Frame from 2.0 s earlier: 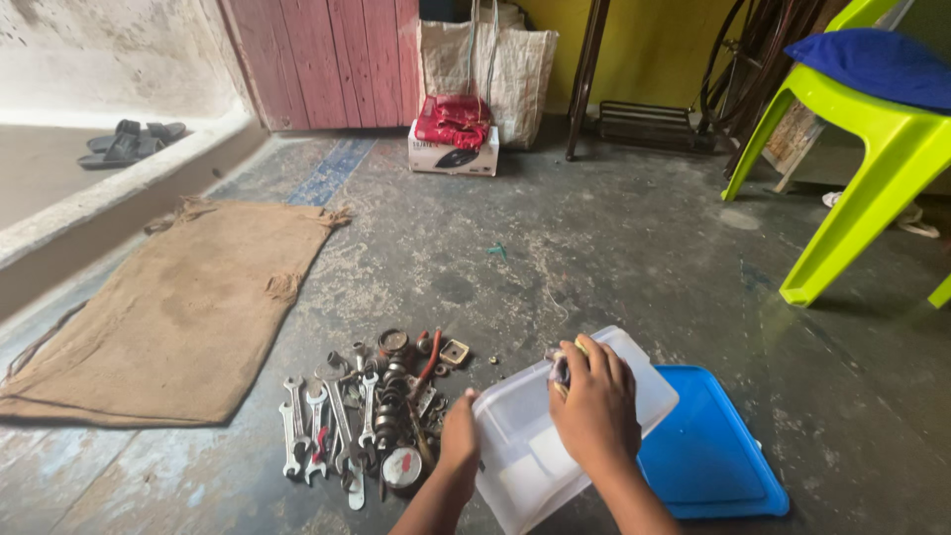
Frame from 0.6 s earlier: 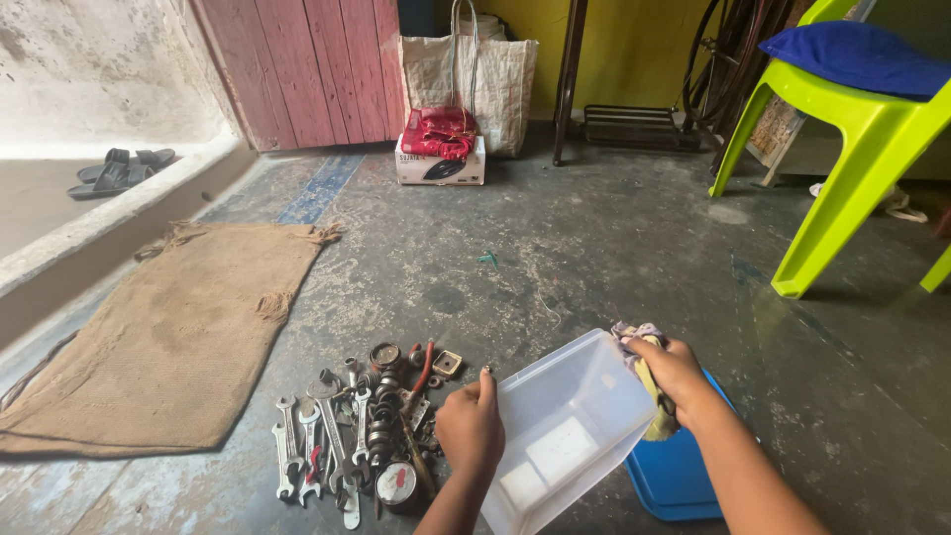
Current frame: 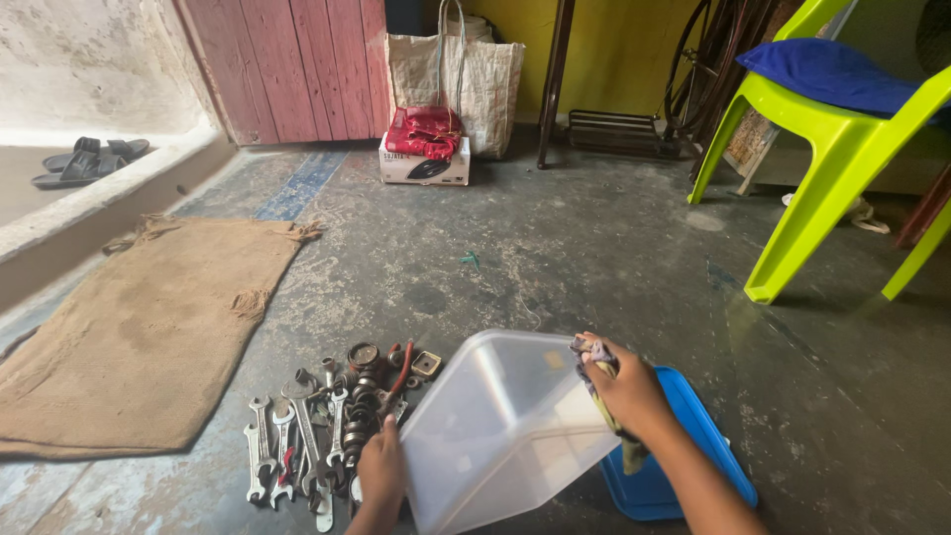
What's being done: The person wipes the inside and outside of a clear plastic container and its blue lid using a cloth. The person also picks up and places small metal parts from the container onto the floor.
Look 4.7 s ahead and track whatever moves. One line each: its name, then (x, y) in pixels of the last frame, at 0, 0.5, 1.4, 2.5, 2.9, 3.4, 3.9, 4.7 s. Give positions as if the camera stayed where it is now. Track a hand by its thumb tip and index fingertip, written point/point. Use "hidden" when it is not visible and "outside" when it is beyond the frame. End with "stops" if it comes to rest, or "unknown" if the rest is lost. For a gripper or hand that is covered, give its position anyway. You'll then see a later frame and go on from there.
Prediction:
clear plastic container: (502, 428) (497, 427) (517, 439) (511, 451) (516, 453) (509, 457) (499, 382) (494, 445)
yellow and purple cloth: (606, 389) (596, 395) (556, 411) (517, 442) (478, 423) (575, 446) (618, 428) (599, 459)
left hand: (390, 418)/(401, 449) (501, 349)/(464, 340) (436, 468)/(442, 463) (451, 424)/(448, 405) (450, 425)/(446, 404) (445, 423)/(438, 410) (392, 385)/(415, 407) (418, 444)/(405, 393)
right hand: (581, 362)/(579, 335) (578, 368)/(582, 340) (552, 402)/(561, 377) (517, 462)/(517, 415) (475, 439)/(475, 401) (570, 452)/(583, 412) (616, 388)/(609, 375) (580, 430)/(596, 422)

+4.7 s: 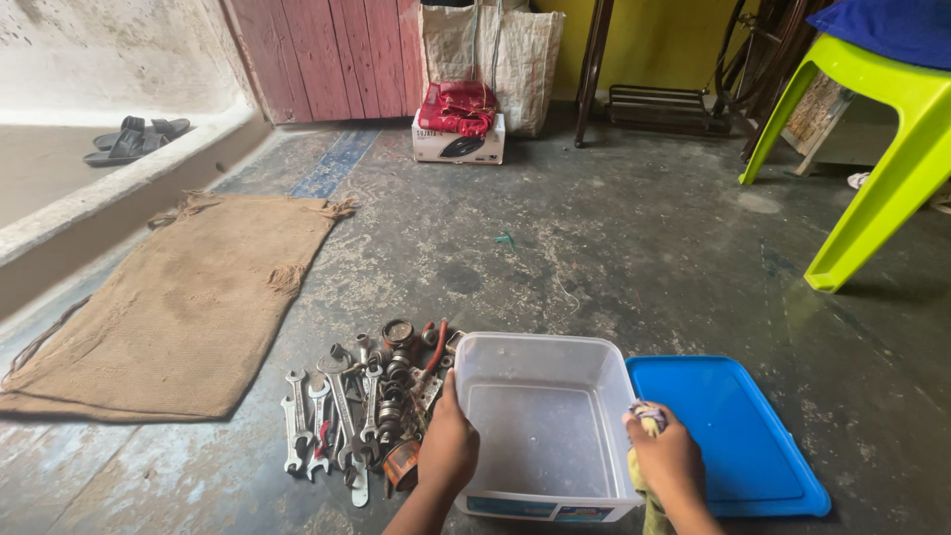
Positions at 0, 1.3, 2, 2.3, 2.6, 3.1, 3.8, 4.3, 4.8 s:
clear plastic container: (544, 425) (554, 431) (552, 462) stops
blue plastic lid: (722, 435) (756, 412) (567, 336) (564, 335) (548, 335) (544, 355) (538, 365) (526, 363) (530, 366)
yellow and purple cloth: (646, 446) (688, 454) (601, 436) (594, 441) (591, 437) (586, 429) (587, 408) (569, 350) (532, 378)
left hand: (458, 422)/(444, 371) (462, 439)/(445, 370) (466, 407)/(443, 364) (470, 335)/(456, 343) (448, 340)/(454, 356) (457, 399)/(451, 404) (464, 366)/(459, 383) (461, 370)/(454, 381) (460, 375)/(451, 383)
right hand: (626, 415)/(642, 407) (674, 430)/(686, 427) (575, 441)/(578, 404) (568, 450)/(570, 410) (559, 435)/(568, 408) (577, 444)/(572, 403) (585, 402)/(581, 370) (556, 357)/(590, 332) (490, 375)/(474, 338)

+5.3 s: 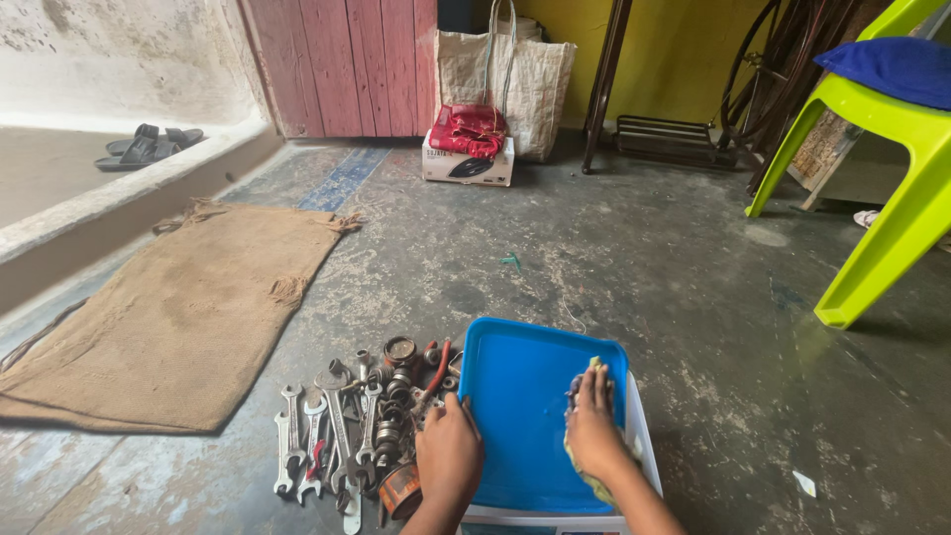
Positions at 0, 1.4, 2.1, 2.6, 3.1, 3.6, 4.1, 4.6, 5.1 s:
blue plastic lid: (541, 416) (541, 398) (541, 403) (545, 400) (549, 399) (545, 394) (550, 393) (555, 403) (537, 388)
yellow and purple cloth: (585, 421) (551, 420) (593, 439) (556, 418) (583, 435) (564, 431) (564, 431) (592, 396) (526, 403)
left hand: (467, 402)/(458, 410) (470, 401)/(459, 410) (468, 408)/(459, 414) (477, 401)/(462, 411) (510, 427)/(453, 399) (498, 422)/(458, 410) (475, 408)/(465, 403) (487, 400)/(478, 408) (458, 389)/(457, 377)
right hand: (572, 408)/(594, 359) (526, 432)/(501, 369) (582, 438)/(608, 376) (520, 438)/(494, 378) (581, 398)/(617, 368) (514, 444)/(516, 384) (532, 446)/(498, 390) (585, 411)/(602, 362) (510, 429)/(507, 381)

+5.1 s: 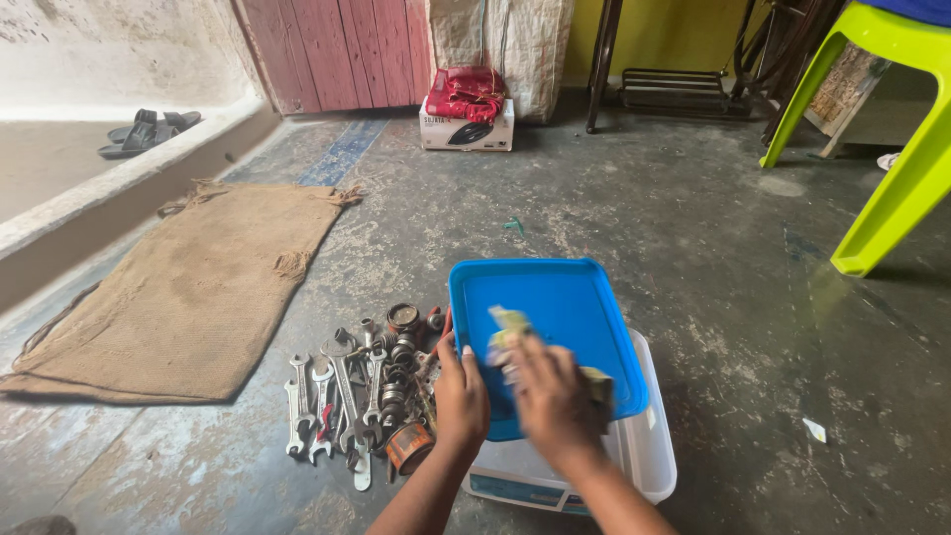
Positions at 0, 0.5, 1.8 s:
blue plastic lid: (544, 345) (544, 342) (549, 391)
yellow and purple cloth: (532, 358) (601, 313) (594, 357)
left hand: (464, 347)/(463, 336) (459, 345)/(466, 339) (464, 353)/(473, 379)
right hand: (517, 384)/(513, 337) (603, 349)/(605, 301) (586, 337)/(609, 301)

